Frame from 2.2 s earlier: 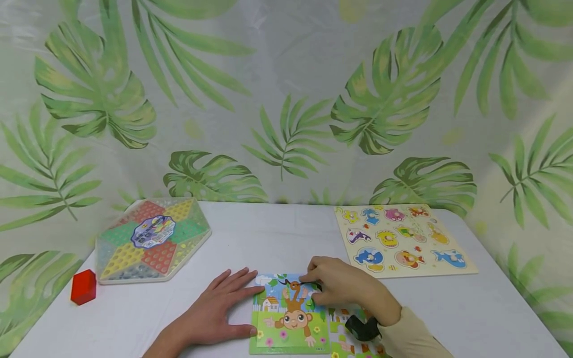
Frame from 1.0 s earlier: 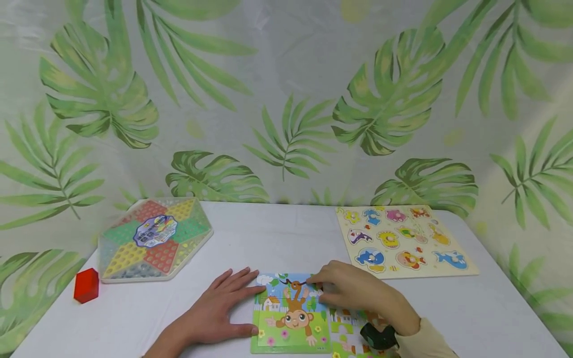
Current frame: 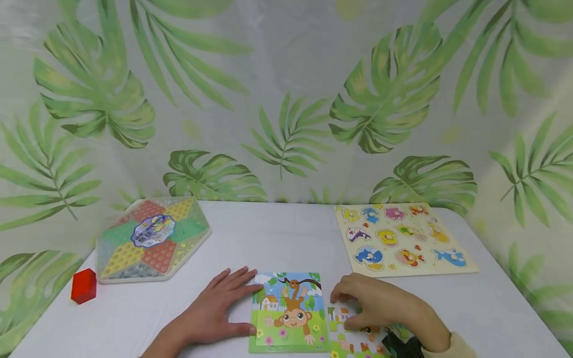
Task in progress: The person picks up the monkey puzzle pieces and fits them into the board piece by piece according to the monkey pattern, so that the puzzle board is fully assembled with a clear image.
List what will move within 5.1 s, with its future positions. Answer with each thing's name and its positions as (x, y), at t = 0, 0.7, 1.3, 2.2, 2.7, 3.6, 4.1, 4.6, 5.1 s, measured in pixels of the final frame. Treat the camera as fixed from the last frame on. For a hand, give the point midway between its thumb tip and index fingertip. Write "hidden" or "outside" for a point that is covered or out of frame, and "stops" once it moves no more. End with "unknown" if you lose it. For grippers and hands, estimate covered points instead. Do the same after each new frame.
jigsaw piece with house and white fence: (340, 317) (340, 318) (341, 317) (339, 311) (333, 304) (320, 300) (308, 294) (294, 291) (280, 304)
right hand: (340, 314) (339, 318) (341, 319) (340, 310) (332, 303) (322, 299) (312, 290) (299, 291) (286, 303)

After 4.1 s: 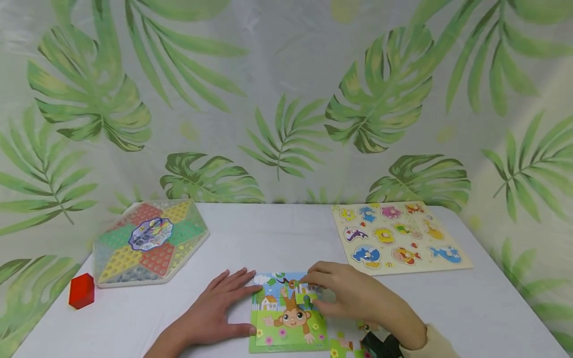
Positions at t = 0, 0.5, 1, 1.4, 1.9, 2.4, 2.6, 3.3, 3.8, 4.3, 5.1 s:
jigsaw piece with house and white fence: (307, 293) (293, 290) (280, 303) (272, 305) stops
right hand: (310, 289) (298, 290) (286, 303) (278, 309) (273, 313) (272, 314) (272, 314) (268, 311) (268, 308) (268, 307) (274, 308)

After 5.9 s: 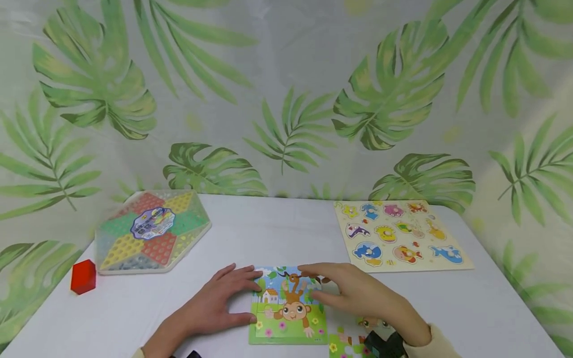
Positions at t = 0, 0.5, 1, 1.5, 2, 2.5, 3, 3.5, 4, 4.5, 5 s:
jigsaw piece with monkey body and face: (368, 318) (368, 318) (368, 318) (368, 318) (370, 314) (368, 313) (364, 309) (359, 301) (348, 296) (333, 291) (318, 290)
right hand: (308, 280) (333, 287) (353, 298) (363, 311) (365, 311) (364, 310) (361, 305) (358, 295) (345, 292) (331, 286) (319, 285)

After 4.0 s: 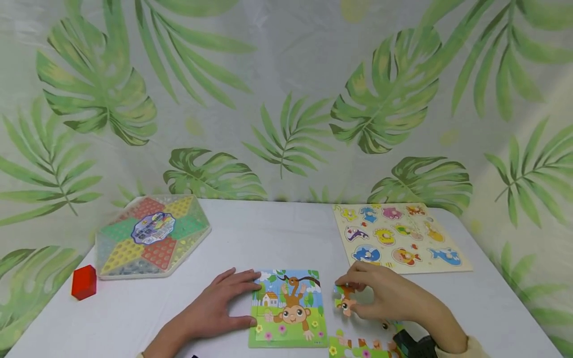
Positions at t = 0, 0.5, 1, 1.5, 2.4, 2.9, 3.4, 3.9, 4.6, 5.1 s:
jigsaw piece with monkey body and face: (347, 298) (332, 293) (317, 293) (300, 296) (292, 303) stops
right hand: (344, 294) (331, 289) (318, 287) (303, 294) (290, 303) (290, 304) (289, 303) (293, 298) (314, 289) (342, 293)

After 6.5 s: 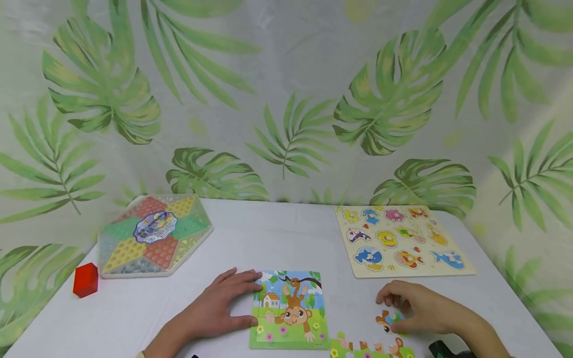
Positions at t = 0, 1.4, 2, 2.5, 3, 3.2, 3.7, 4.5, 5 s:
jigsaw piece with monkey eye and tree: (392, 321) (391, 321) (390, 322) (387, 320) (382, 317) (380, 316) (360, 307) (322, 300) (313, 303)
right hand: (386, 314) (387, 316) (398, 321) (393, 320) (388, 318) (385, 317) (366, 305) (330, 300) (322, 305)

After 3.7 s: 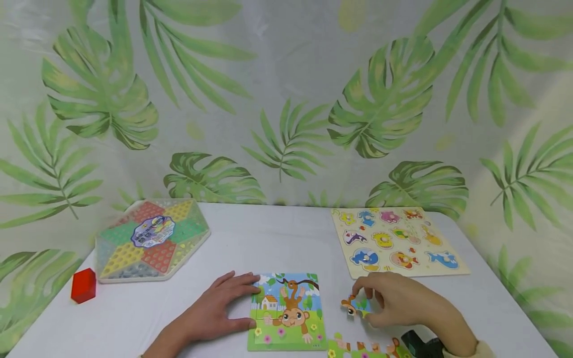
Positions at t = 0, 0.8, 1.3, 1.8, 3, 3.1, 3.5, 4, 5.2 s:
jigsaw piece with monkey eye and tree: (356, 306) (319, 301) (311, 304) stops
right hand: (363, 305) (328, 301) (320, 306) (311, 306) (309, 307) (309, 306) (309, 306) (312, 300) (336, 318)

